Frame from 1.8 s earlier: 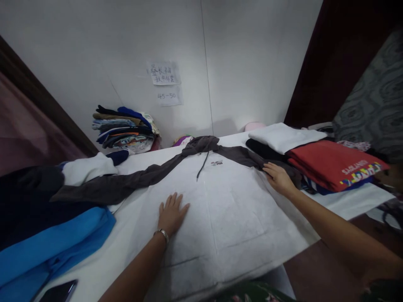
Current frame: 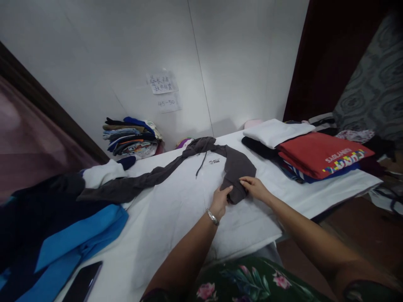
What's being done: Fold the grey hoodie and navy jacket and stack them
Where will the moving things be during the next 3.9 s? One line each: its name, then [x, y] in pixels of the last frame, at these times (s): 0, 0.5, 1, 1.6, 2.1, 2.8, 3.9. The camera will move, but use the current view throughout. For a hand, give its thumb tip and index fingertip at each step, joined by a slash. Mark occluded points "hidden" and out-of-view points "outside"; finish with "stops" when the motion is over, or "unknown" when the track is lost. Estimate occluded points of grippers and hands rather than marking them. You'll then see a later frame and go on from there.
light grey hoodie with dark sleeves: [203, 191] [202, 190] [201, 188] [206, 191] [191, 194] [188, 199] [192, 197]
left hand: [234, 185]/[231, 182] [226, 199]/[226, 203] [223, 191]/[225, 188] [187, 116]/[188, 121] [155, 101]/[158, 111] [156, 117]/[156, 121] unknown
right hand: [241, 182]/[238, 182] [231, 191]/[226, 186] [251, 181]/[249, 174] [257, 207]/[254, 187] [222, 230]/[207, 216] [229, 207]/[227, 200] [215, 193]/[218, 182]

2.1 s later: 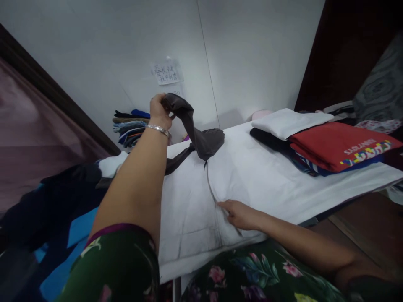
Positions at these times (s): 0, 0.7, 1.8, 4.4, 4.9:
light grey hoodie with dark sleeves: [201, 185] [199, 189] [201, 187] [210, 189] [210, 187]
left hand: [162, 90]/[166, 100] [165, 107]/[164, 111] unknown
right hand: [231, 219]/[216, 206] [237, 198]/[235, 191] [223, 184]/[225, 174] [221, 145]/[218, 148] [217, 144]/[217, 146]

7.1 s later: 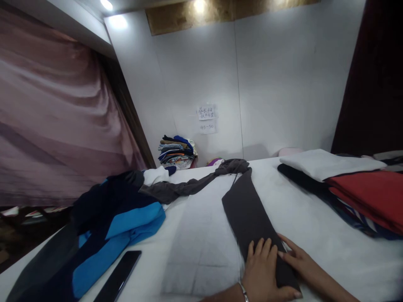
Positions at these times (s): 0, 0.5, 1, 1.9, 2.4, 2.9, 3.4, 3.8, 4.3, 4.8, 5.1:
light grey hoodie with dark sleeves: [224, 222] [224, 223] [223, 225] [228, 217] [227, 210] [229, 208] [230, 207] [227, 207] [225, 206] [227, 207] [229, 211]
left hand: [298, 297]/[280, 245] outside/[285, 252] [271, 272]/[271, 258] [229, 194]/[226, 194] [227, 191]/[226, 195] [228, 189]/[228, 192] [229, 187]/[229, 190] [238, 197]/[236, 190] stops
right hand: [279, 253]/[272, 233] [266, 234]/[258, 221] [263, 248]/[257, 239] [249, 242]/[244, 226] [244, 244]/[238, 225] [236, 238]/[231, 221] [236, 241]/[230, 220] [239, 207]/[235, 202] [239, 190]/[242, 185] [241, 198]/[242, 192] [249, 230]/[247, 216]

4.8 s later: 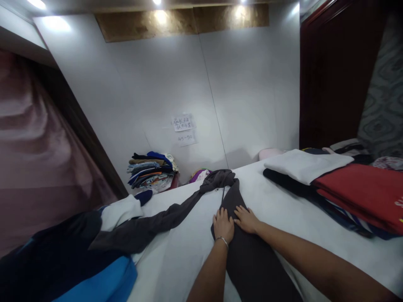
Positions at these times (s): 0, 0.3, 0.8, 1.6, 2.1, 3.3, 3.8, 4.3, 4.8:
light grey hoodie with dark sleeves: [220, 235] [224, 241] [219, 247] [218, 251] [219, 251] [220, 267] stops
left hand: [230, 218]/[227, 210] [232, 221]/[227, 212] [259, 279]/[249, 256] outside outside outside outside outside [193, 286]/[193, 278]
right hand: [234, 220]/[234, 211] [252, 266]/[246, 243] [264, 261]/[257, 241] [246, 217]/[248, 203] [256, 280]/[243, 254] outside/[260, 294] outside/[256, 299] [239, 258]/[234, 237] [237, 261]/[233, 240]

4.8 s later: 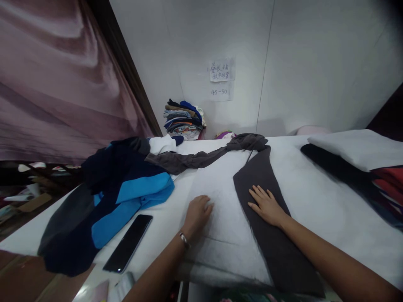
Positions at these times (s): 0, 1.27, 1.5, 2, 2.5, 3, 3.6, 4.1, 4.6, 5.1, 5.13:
light grey hoodie with dark sleeves: [236, 197] [232, 188] [232, 184] [233, 184] [233, 183] [233, 186] [235, 186] [240, 193] [241, 195] stops
left hand: [212, 205]/[212, 200] [248, 187]/[245, 177] [248, 188]/[245, 177] [247, 188]/[245, 177] [247, 188]/[245, 177] [247, 187]/[244, 176] [248, 187]/[245, 177] [249, 186]/[245, 177] [255, 224]/[256, 216] [256, 244]/[267, 242] [256, 243]/[267, 242]
right hand: [249, 203]/[248, 190] [257, 139]/[258, 141] [259, 140]/[259, 141] [260, 136]/[259, 137] [264, 148]/[264, 147] [263, 147]/[266, 144] [248, 178]/[249, 171] [271, 250]/[262, 230] [279, 254]/[268, 236] [286, 259]/[275, 239] [285, 258]/[275, 239]

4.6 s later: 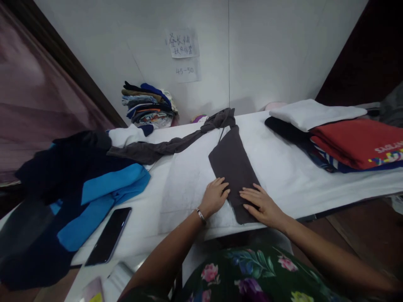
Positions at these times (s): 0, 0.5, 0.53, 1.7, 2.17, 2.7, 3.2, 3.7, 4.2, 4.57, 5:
left hand: [228, 190]/[229, 184] [230, 204]/[238, 201] [230, 204]/[238, 201] [211, 202]/[218, 198] [160, 168]/[163, 167] [169, 173]/[169, 170] [169, 172]/[169, 175] [173, 182]/[170, 183] [169, 199]/[166, 201] [168, 196]/[165, 198] [175, 163]/[173, 164]
right hand: [246, 206]/[238, 196] [251, 208]/[244, 197] [251, 208]/[244, 197] [254, 181]/[250, 172] [235, 204]/[230, 192] stops

